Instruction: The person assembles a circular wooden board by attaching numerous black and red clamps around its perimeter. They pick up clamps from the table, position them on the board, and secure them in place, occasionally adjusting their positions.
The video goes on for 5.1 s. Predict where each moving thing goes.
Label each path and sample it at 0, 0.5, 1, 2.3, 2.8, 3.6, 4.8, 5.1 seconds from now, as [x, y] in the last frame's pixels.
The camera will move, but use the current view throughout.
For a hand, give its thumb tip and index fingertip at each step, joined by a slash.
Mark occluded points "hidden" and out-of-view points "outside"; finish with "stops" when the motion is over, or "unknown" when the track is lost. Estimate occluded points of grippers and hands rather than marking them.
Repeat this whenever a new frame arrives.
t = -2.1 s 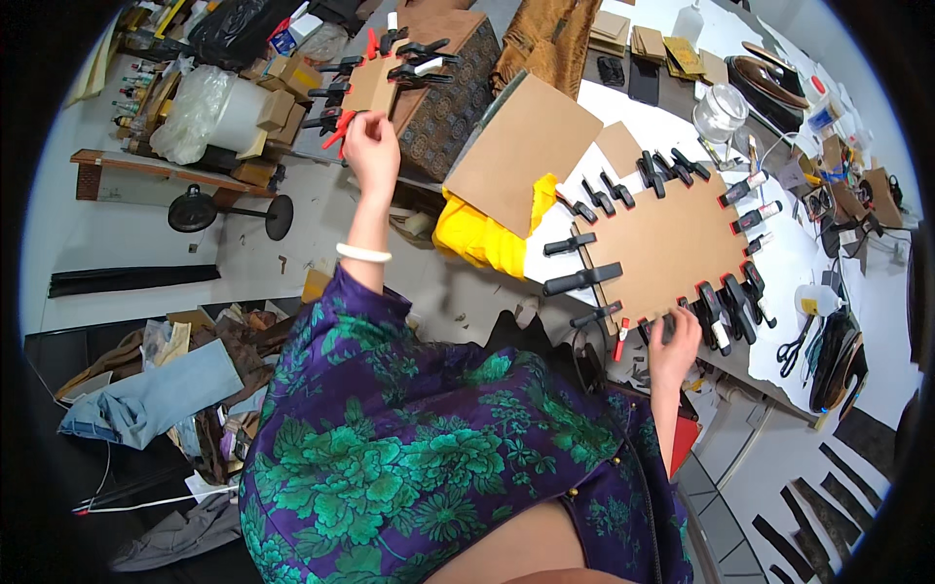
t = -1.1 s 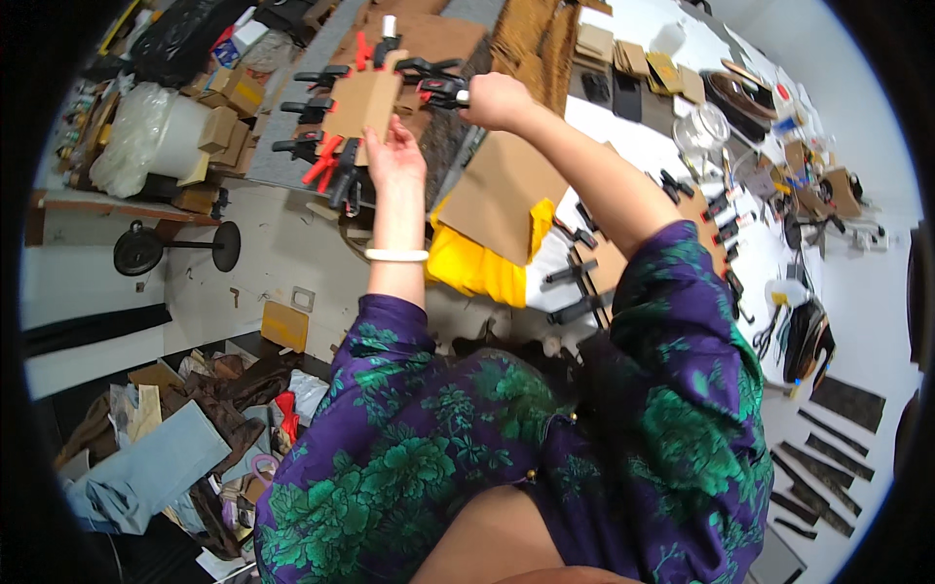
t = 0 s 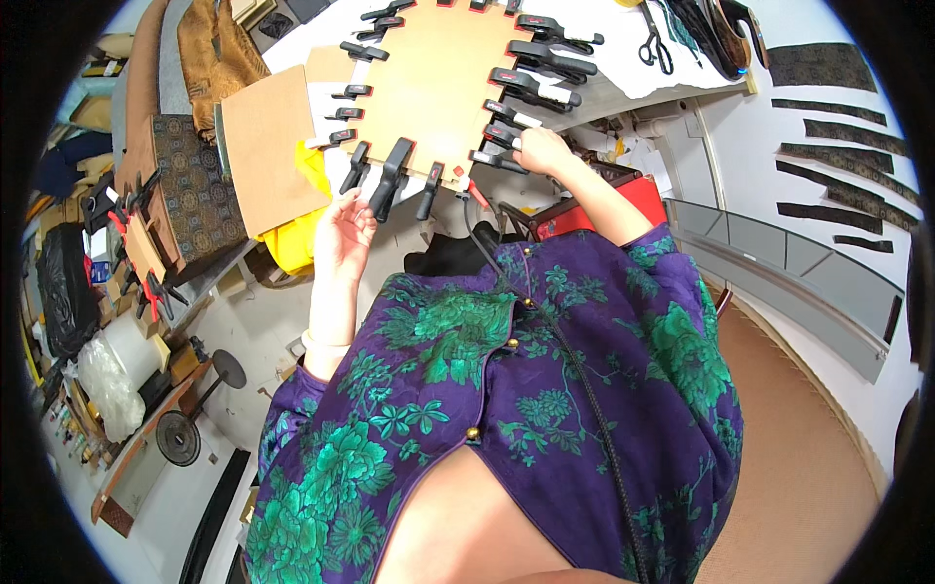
small red clamp with white label: [473, 191] [473, 191] [473, 191] [207, 347] [203, 330] [193, 291] [238, 282] [252, 279]
black spring clamp: [150, 303] [150, 303] [150, 303] [150, 303] [161, 287] [164, 270] [481, 175] [479, 177]
left hand: [347, 197]/[356, 189] [381, 189]/[392, 185] [391, 209]/[400, 205] [179, 339]/[185, 331] [177, 321]/[182, 316] [170, 292]/[182, 279] [228, 270]/[244, 263] [243, 264]/[256, 260]
right hand: [520, 155]/[529, 151] [509, 151]/[516, 147] [519, 184]/[539, 189] [194, 308]/[203, 272] [187, 289]/[202, 277] [176, 274]/[209, 268] [483, 192]/[495, 192] [474, 196]/[491, 196]

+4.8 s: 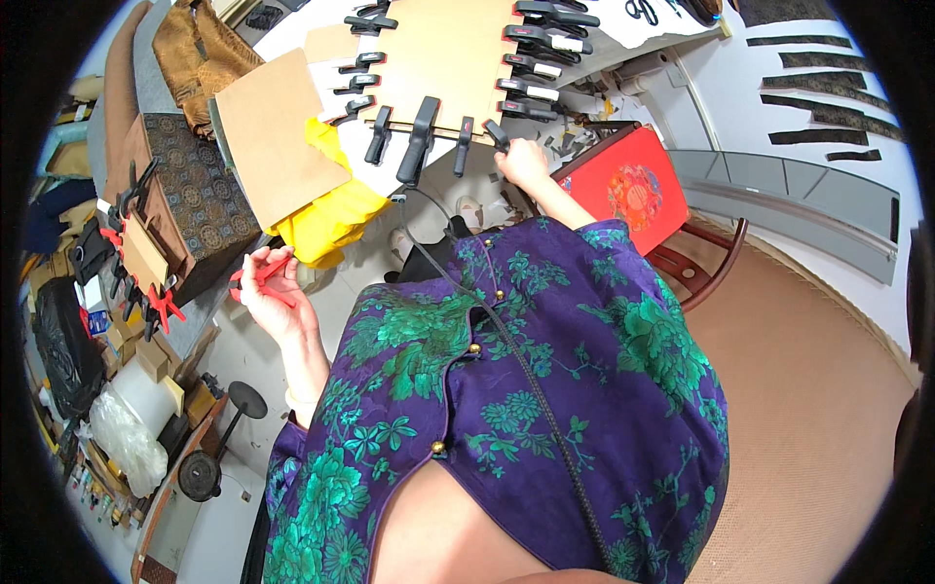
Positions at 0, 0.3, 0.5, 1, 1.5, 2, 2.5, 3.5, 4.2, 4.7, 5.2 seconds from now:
small red clamp with white label: [256, 277] [273, 271] [274, 266] [354, 214] [353, 228] [184, 294] [181, 224] [509, 132] [444, 229] [458, 206] [473, 184]
black spring clamp: [497, 137] [496, 139] [500, 142] [604, 99] stops
black spring clamp: [145, 169] [145, 169] [145, 169] [145, 169] [145, 169] [145, 169] [148, 139] [542, 137] [540, 91] [531, 87] [531, 87]
large black spring clamp: [419, 139] [419, 139] [419, 139] [419, 139] [419, 139] [419, 139] [419, 139] [419, 139] [458, 157] [445, 154] [499, 166]
left hand: [245, 262]/[262, 252] [262, 251]/[277, 245] [271, 242]/[284, 233] [347, 193]/[362, 204] [343, 217]/[351, 217] [167, 278]/[159, 293] [172, 234]/[151, 223] [525, 116]/[515, 124] [473, 200]/[468, 207] [477, 212]/[466, 197] [478, 217]/[468, 160]
right hand: [501, 155]/[511, 155] [494, 159]/[508, 158] [497, 160]/[519, 149] [409, 195]/[415, 189] [401, 152]/[417, 164] [162, 152]/[143, 134] [176, 128]/[181, 108] [526, 152]/[534, 159] [519, 103]/[524, 114] [462, 155]/[467, 152] [458, 202]/[473, 161]

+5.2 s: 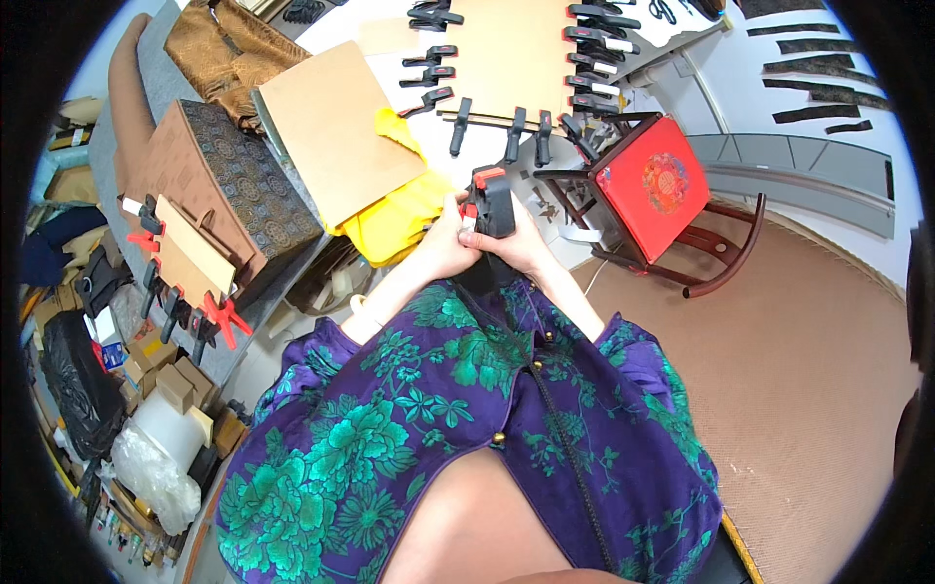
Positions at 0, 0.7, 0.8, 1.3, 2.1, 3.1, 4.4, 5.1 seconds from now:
small red clamp with white label: [470, 216] [542, 151] [525, 157] [482, 145] [488, 137] [493, 122] stops
large black spring clamp: [492, 201] [568, 130] [573, 125] [626, 115] [608, 110] [335, 148] [336, 142] [307, 135]
left hand: [477, 246]/[466, 197] [547, 184]/[534, 169] [533, 181]/[525, 170] [486, 160]/[484, 158] [492, 150]/[474, 155] [378, 166]/[325, 175] [359, 161]/[322, 160] [319, 198]/[306, 192]
right hand: [462, 237]/[472, 200] [540, 162]/[547, 126] [554, 149]/[561, 122] [599, 131]/[603, 122] [584, 130]/[589, 115] [482, 146]/[476, 140] [532, 112]/[527, 111] [318, 160]/[318, 158]

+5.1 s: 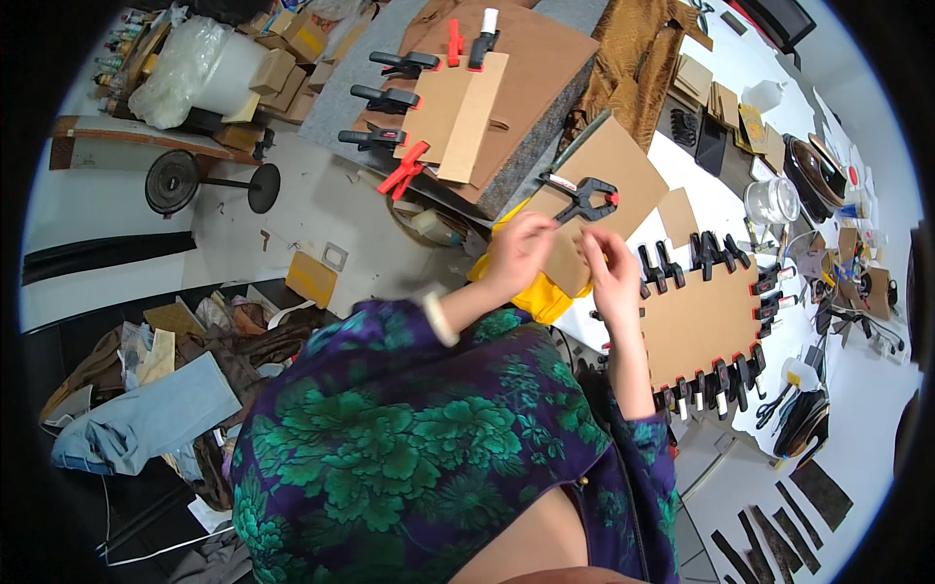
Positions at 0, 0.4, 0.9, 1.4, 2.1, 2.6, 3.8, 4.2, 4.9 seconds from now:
red spring clamp: [405, 169] [406, 164] [502, 255] [685, 245] [688, 255] stops
red spring clamp: [454, 42] [454, 42] [454, 42] [454, 42] [454, 42] [454, 42] [467, 85] [635, 172] [647, 198]
black clamp with white handle: [482, 39] [482, 39] [482, 39] [482, 39] [482, 39] [482, 39] [492, 81] [651, 171] [671, 187]
black clamp with white tip: [405, 64] [405, 64] [405, 64] [405, 64] [405, 64] [405, 64] [423, 129] [586, 191] [644, 197]
black spring clamp: [384, 99] [384, 99] [384, 99] [384, 99] [384, 99] [384, 99] [421, 178] [560, 227] [618, 232]
black spring clamp: [373, 139] [373, 139] [373, 139] [373, 139] [373, 139] [373, 139] [431, 222] [547, 269] [598, 267]
small rectangular tan board: [437, 112] [437, 112] [437, 112] [437, 112] [437, 112] [437, 112] [483, 176] [606, 244] [652, 263]
narrow tan board strip: [473, 118] [473, 118] [473, 118] [473, 118] [473, 118] [473, 118] [525, 157] [649, 244] [685, 278]
left hand: [549, 238]/[551, 224] [387, 180]/[404, 190] [471, 270]/[496, 239] [675, 232]/[665, 230] [682, 239]/[670, 238] [443, 96]/[442, 87] [529, 14]/[535, 36] [667, 130]/[662, 139] [658, 179]/[623, 192]
right hand: [586, 239]/[584, 233] [459, 147]/[470, 154] [555, 184]/[559, 191] [638, 337]/[635, 336] [651, 342]/[649, 339] [621, 281]/[618, 280] [511, 202]/[526, 190] [611, 268]/[621, 263] [653, 286]/[659, 283]

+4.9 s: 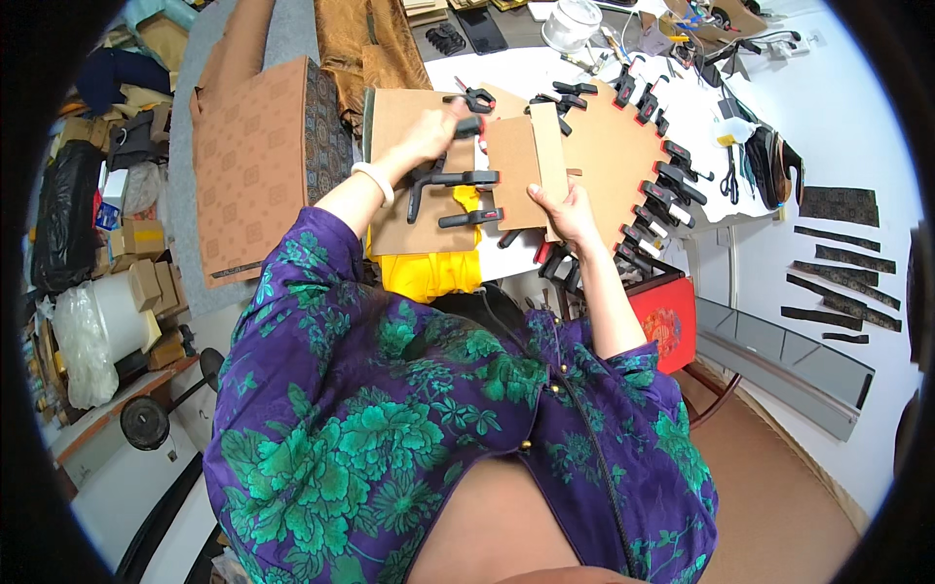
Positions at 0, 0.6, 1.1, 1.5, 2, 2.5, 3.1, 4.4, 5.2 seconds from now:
red spring clamp: [469, 125] [491, 133] stops
black clamp with white tip: [465, 128] [430, 115] [435, 121] stops
black spring clamp: [462, 178] [461, 139] hidden hidden hidden hidden hidden hidden hidden
black spring clamp: [470, 219] [487, 186] [469, 161] hidden hidden hidden hidden hidden [455, 135]
small rectangular tan board: [514, 172] [543, 155] [543, 148] [442, 147] [379, 164] [393, 163] stops
narrow tan board strip: [551, 158] [580, 150] [586, 147] [550, 141] [491, 157] stops
brown leather wallet piece: hidden hidden hidden [484, 135] [397, 154] [450, 142] [449, 179] [276, 224] [270, 223]
left hand: [461, 105]/[447, 139] [460, 115]/[446, 141] [458, 135]/[446, 157] [434, 142]/[435, 130] [363, 170]/[382, 142] [388, 159]/[372, 152] [426, 150]/[433, 155] [225, 168]/[260, 138] [443, 160]/[419, 106]
right hand: [531, 188]/[537, 180] [549, 173]/[553, 166] [549, 169]/[553, 164] [530, 162]/[528, 162] [432, 207]/[434, 170] [522, 180]/[514, 153] [523, 197]/[488, 188] [441, 264]/[437, 245] [443, 141]/[451, 124]

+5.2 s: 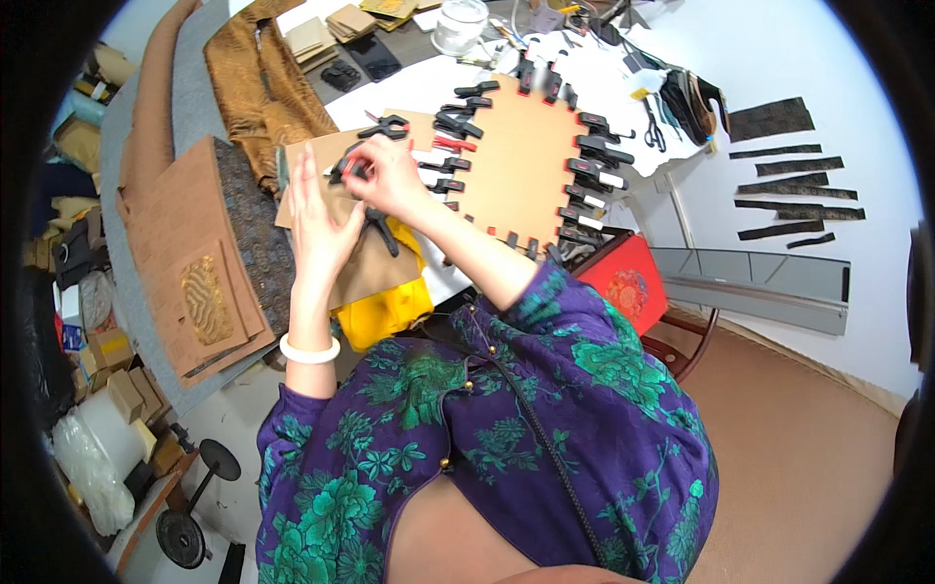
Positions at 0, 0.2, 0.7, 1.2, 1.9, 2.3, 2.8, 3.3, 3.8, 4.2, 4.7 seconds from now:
black spring clamp: [355, 171] [408, 183] [551, 152] [620, 104] [483, 38] [481, 53] [485, 65] [493, 86] stops
left hand: [350, 198]/[312, 153] [418, 170]/[398, 146] [563, 141]/[540, 115] [554, 193]/[551, 183] [551, 262]/[555, 281] [577, 315]/[587, 312] [562, 170]/[552, 166] [480, 108]/[464, 98] [482, 90]/[472, 83] [478, 89]/[473, 96] [472, 90]/[472, 94]
right hand: [349, 179]/[353, 160] [403, 204]/[403, 159] [558, 174]/[547, 158] [623, 118]/[623, 109] [499, 37]/[485, 28] [493, 51]/[479, 44] [498, 51]/[495, 45] [501, 72]/[493, 69] [504, 71]/[494, 71] [501, 73]/[493, 70] [483, 72]/[480, 69]

